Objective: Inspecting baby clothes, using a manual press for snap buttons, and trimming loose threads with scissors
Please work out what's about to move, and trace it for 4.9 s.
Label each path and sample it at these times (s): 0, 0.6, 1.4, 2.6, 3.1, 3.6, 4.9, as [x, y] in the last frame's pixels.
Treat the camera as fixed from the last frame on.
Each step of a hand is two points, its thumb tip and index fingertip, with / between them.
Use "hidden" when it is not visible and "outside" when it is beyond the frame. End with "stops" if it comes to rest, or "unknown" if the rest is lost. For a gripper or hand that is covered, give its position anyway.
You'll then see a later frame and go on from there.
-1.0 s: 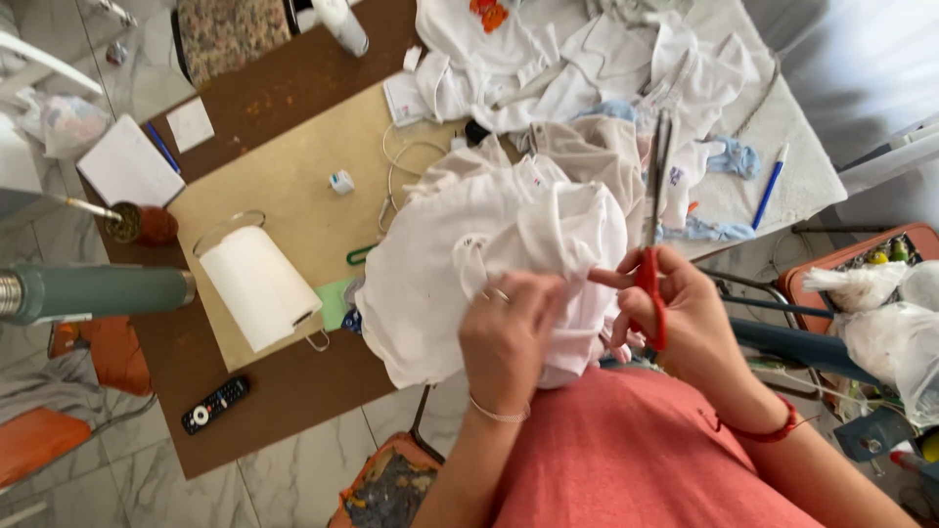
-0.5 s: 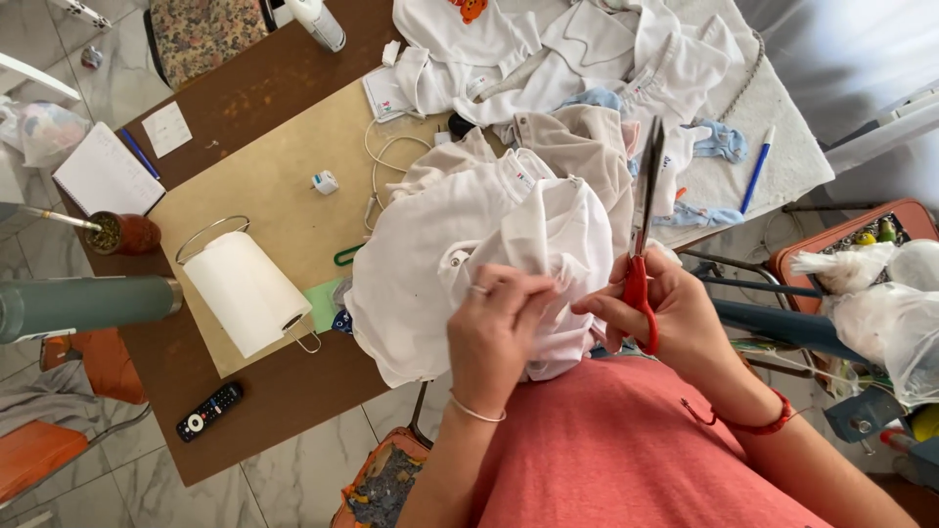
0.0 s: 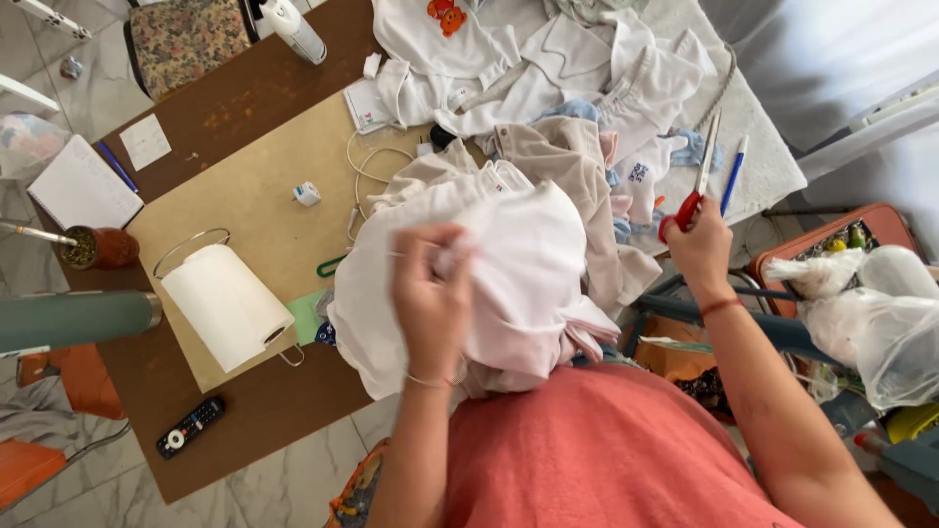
red-handled scissors: [697, 194] [661, 194] [661, 194] [661, 194] [661, 194] [662, 191] [636, 428]
white baby bodysuit with snaps: [521, 279] [492, 263] [483, 263] [473, 268] [475, 267] [480, 265] [483, 264]
left hand: [464, 258]/[463, 232] [434, 197]/[413, 183] [459, 360]/[460, 359] [488, 312]/[492, 302] [497, 309]/[499, 301] [513, 340]/[487, 329] [486, 365]/[480, 372]
right hand: [674, 222]/[701, 195] [542, 185]/[543, 145] [599, 288]/[601, 274] [518, 329]/[515, 303] [559, 292]/[562, 292] [671, 222]/[675, 204] [682, 455]/[648, 471]

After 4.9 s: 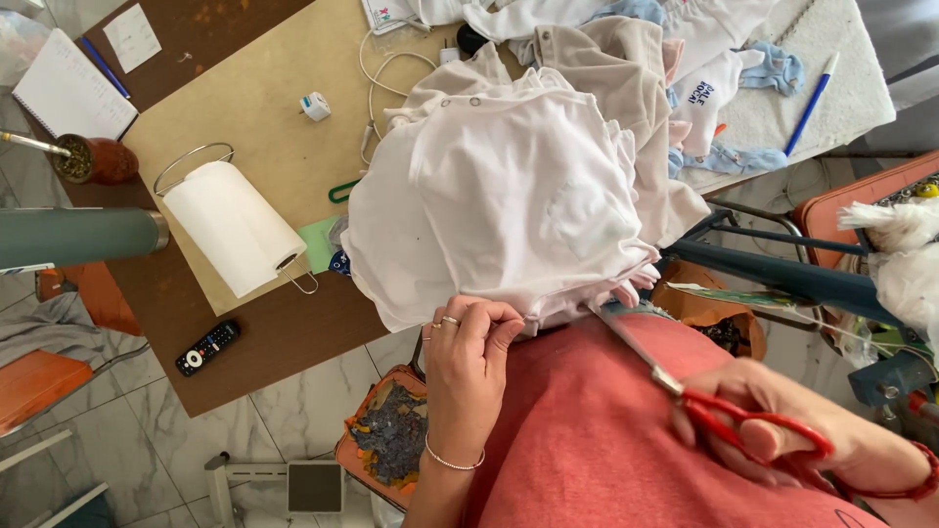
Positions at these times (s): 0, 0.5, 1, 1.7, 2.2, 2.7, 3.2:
red-handled scissors: [690, 399] [657, 401] [703, 366] [731, 132] [768, 77] [722, 142] [739, 222]
white baby bodysuit with snaps: [521, 202] [525, 200] [521, 207] [528, 215] [558, 223] [548, 226] [564, 221]
left hand: [520, 318]/[511, 324] [528, 324]/[513, 334] [463, 307]/[453, 308] [427, 196]/[419, 187] [609, 132]/[609, 103] [628, 131]/[616, 127] [631, 129]/[624, 127]
right hand: [749, 436]/[691, 441] [700, 438]/[683, 454] [705, 419]/[701, 397] [709, 148]/[709, 141] [675, 106]/[679, 86] [692, 186]/[727, 163] [694, 253]/[705, 233]

